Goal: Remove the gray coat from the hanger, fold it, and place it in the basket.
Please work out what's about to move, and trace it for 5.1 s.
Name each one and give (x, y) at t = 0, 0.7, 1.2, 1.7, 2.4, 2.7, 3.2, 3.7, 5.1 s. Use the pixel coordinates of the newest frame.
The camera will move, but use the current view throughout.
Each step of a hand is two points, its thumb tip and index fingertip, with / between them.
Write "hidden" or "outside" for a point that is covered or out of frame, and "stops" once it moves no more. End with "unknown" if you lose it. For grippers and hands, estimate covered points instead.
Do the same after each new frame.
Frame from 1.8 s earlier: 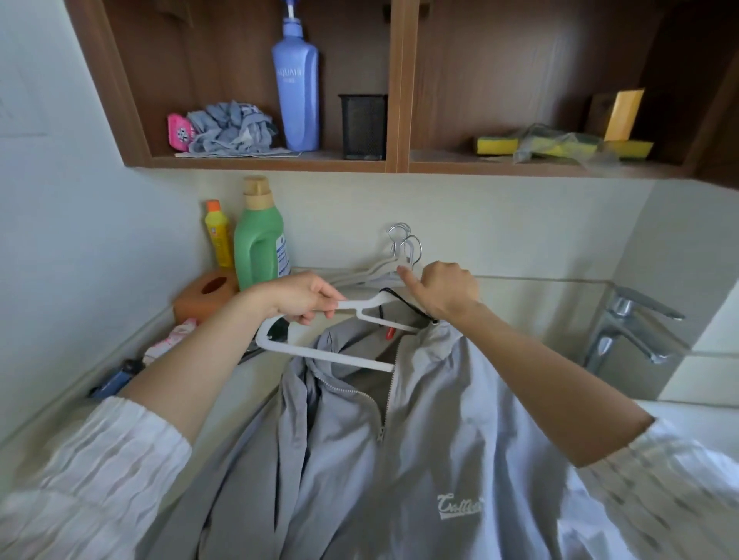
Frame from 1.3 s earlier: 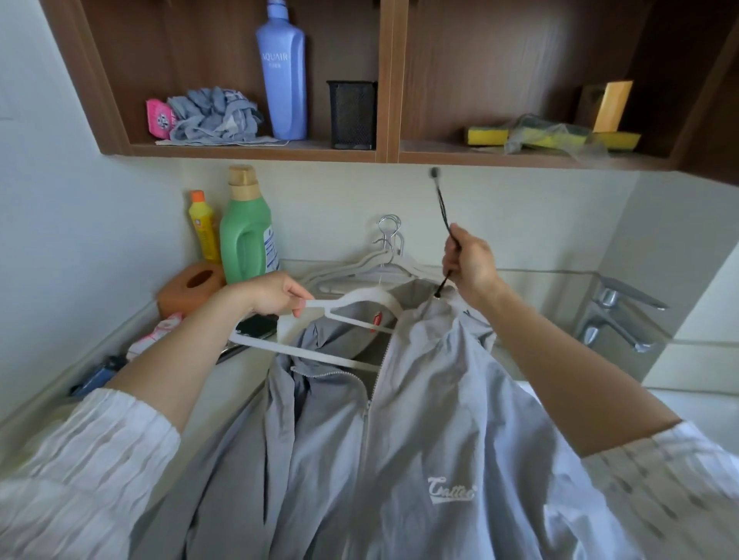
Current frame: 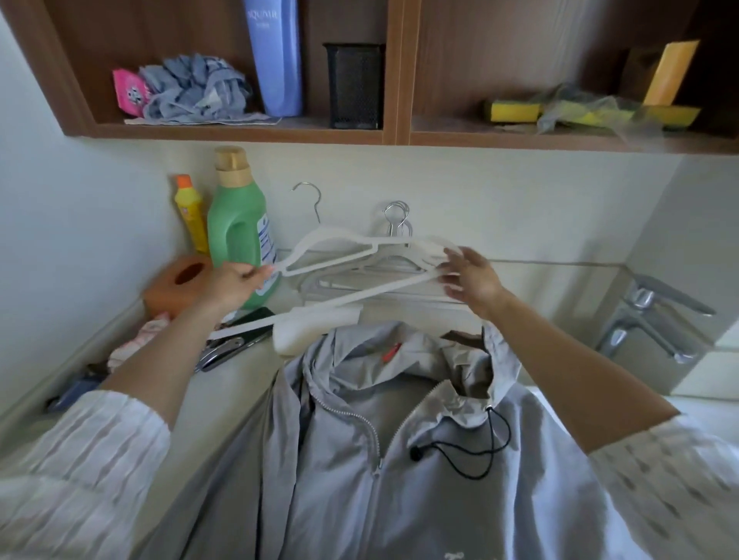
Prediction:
white plastic hanger: (333, 248) (391, 261) stops
gray hooded coat: (381, 468) (381, 468) (384, 468) (390, 468) (384, 452) (383, 458) (370, 493) (332, 490) (345, 549)
left hand: (272, 266)/(260, 293) (333, 275)/(331, 273) (371, 322)/(376, 324) (372, 367)/(347, 346) (322, 268)/(331, 271) (344, 308)/(337, 281) (305, 423)/(269, 390) (117, 353)/(124, 338) (234, 391)/(245, 365)
right hand: (446, 253)/(443, 258) (472, 286)/(485, 274) (452, 344)/(477, 343) (489, 227)/(480, 242) (471, 246)/(470, 247) (407, 314)/(421, 277) (340, 380)/(363, 367) (390, 328)/(381, 337) (454, 440)/(464, 413)

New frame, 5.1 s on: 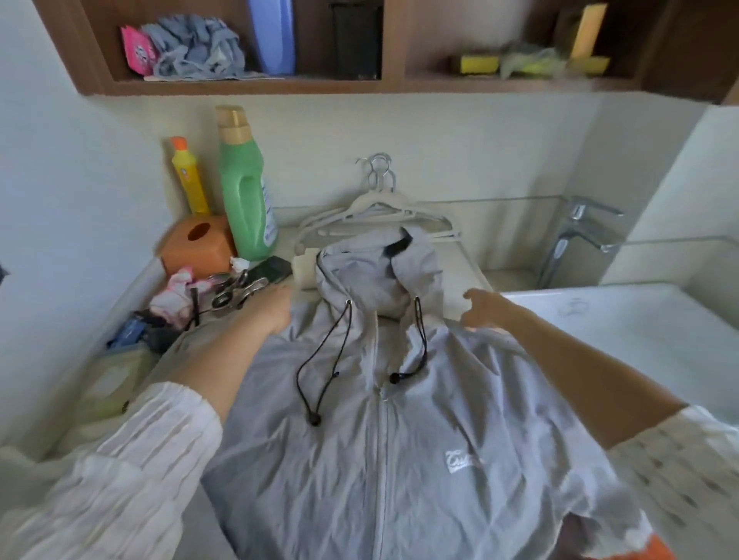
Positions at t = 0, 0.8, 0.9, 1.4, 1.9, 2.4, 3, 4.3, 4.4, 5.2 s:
gray hooded coat: (381, 433) (434, 331) (428, 317) (420, 345) (414, 367) (381, 363) (369, 365) (403, 322) (405, 319) (407, 311)
left hand: (281, 313)/(283, 295) (306, 224)/(305, 217) (300, 191)/(300, 189) (317, 285)/(299, 245) (261, 381)/(237, 380) (240, 272)/(227, 250) (232, 278)/(196, 275) (358, 203)/(355, 206) (369, 203)/(365, 210) (341, 219)/(341, 210)
right hand: (464, 322)/(467, 306) (537, 191)/(527, 186) (533, 171)/(526, 170) (451, 252)/(461, 223) (350, 335)/(342, 302) (346, 327)/(342, 294) (345, 324)/(349, 292) (434, 226)/(435, 232) (435, 219)/(434, 225) (468, 222)/(473, 227)

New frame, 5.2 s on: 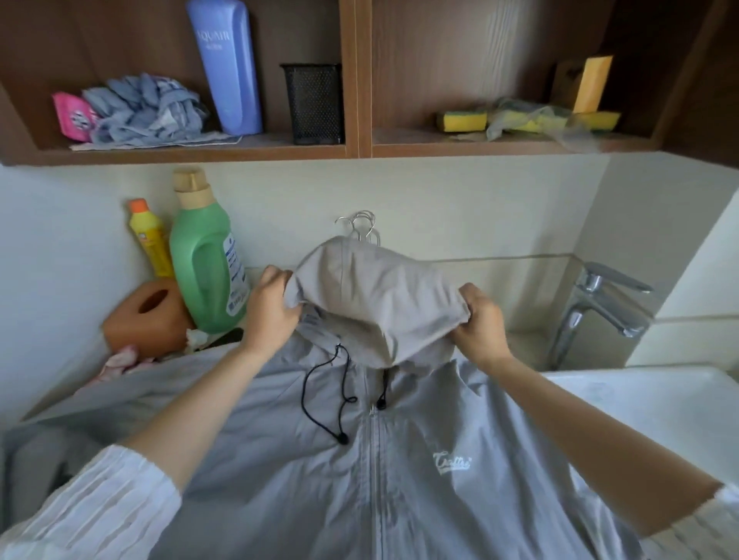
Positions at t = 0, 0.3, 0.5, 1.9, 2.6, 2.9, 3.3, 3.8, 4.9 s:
gray hooded coat: (369, 427) (369, 509) (367, 519) (392, 529) outside outside outside outside outside
left hand: (295, 302)/(295, 291) (289, 424)/(309, 414) (290, 399)/(309, 404) (452, 398)/(435, 368) (515, 525)/(488, 449) (458, 448)/(468, 458) (382, 517)/(407, 512) outside outside
right hand: (447, 312)/(452, 318) (461, 439)/(457, 428) (472, 435)/(464, 438) (606, 539)/outside (724, 442)/(717, 432) outside outside (448, 532)/(442, 465) (453, 471)/(460, 428)

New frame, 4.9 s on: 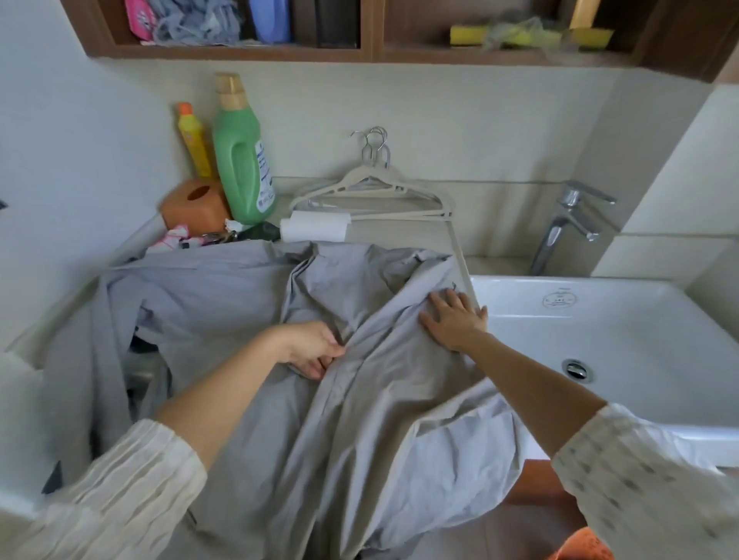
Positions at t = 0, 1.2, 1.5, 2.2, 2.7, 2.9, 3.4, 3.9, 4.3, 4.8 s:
gray hooded coat: (318, 393) (358, 311) (369, 311) (356, 343) (343, 349) (335, 354) (336, 347) (335, 349) (336, 348) (339, 356)
left hand: (344, 352)/(338, 364) (331, 190)/(316, 179) (349, 211)/(333, 184) (361, 265)/(356, 275) (351, 319)/(341, 320) (340, 306)/(325, 312) (318, 281)/(327, 291) (330, 301)/(327, 301) (335, 299)/(328, 292) (295, 337)/(311, 315)
right hand: (422, 313)/(434, 291) (441, 168)/(443, 168) (434, 202)/(451, 181) (445, 301)/(455, 284) (388, 308)/(398, 283) (391, 300)/(402, 275) (400, 301)/(412, 277) (397, 305)/(413, 281) (412, 303)/(432, 280) (358, 300)/(367, 277)

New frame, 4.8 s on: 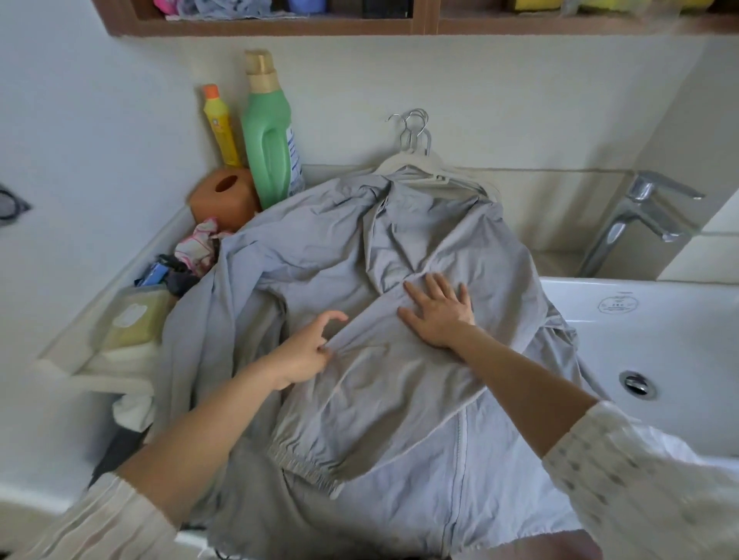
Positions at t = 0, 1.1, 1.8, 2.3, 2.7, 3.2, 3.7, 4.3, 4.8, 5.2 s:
gray hooded coat: (381, 369) (402, 338) (380, 340) (375, 335) (388, 358) (430, 367) (421, 374) (382, 339) (379, 339) (405, 342)
left hand: (334, 350)/(350, 325) (365, 247)/(344, 235) (250, 284)/(214, 245) (164, 277)/(153, 293) (393, 225)/(391, 240) (313, 287)/(315, 270) (292, 298)/(294, 282) (274, 298)/(282, 292) (248, 291)/(268, 266) (362, 327)/(339, 263)
right hand: (400, 308)/(407, 280) (475, 309)/(490, 324) (375, 273)/(380, 251) (371, 265)/(376, 253) (389, 179)/(360, 220) (472, 290)/(458, 289) (470, 333)/(474, 336) (336, 183)/(338, 186) (361, 201)/(363, 198) (379, 217)/(391, 226)

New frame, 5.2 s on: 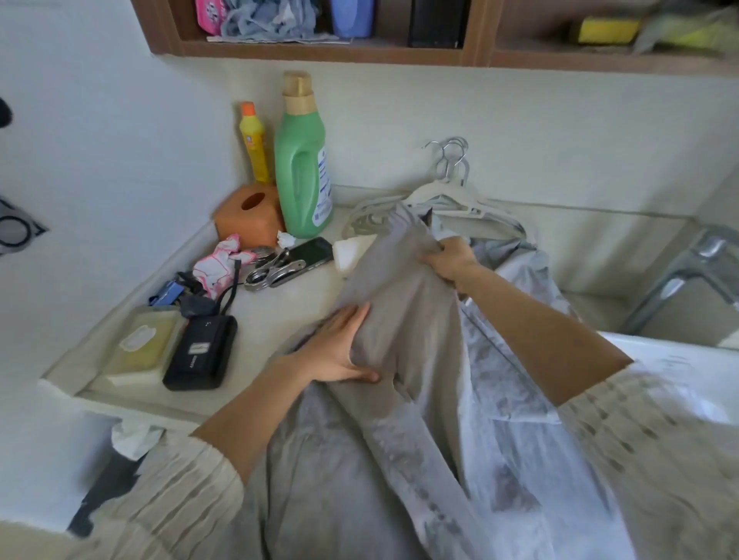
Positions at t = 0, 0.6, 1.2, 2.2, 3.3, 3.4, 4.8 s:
gray hooded coat: (427, 398) (420, 427) (423, 453) (442, 488) (495, 542) (476, 499) (452, 409)
left hand: (382, 377)/(366, 300) (375, 380)/(365, 313) (411, 448)/(382, 362) outside (389, 397)/(411, 421) (398, 364)/(421, 396) (420, 281)/(421, 262)
right hand: (415, 255)/(426, 265) (446, 386)/(450, 378) (468, 441)/(484, 440) outside/(504, 553) (612, 436)/(553, 361) (574, 330)/(541, 272) (474, 308)/(481, 291)

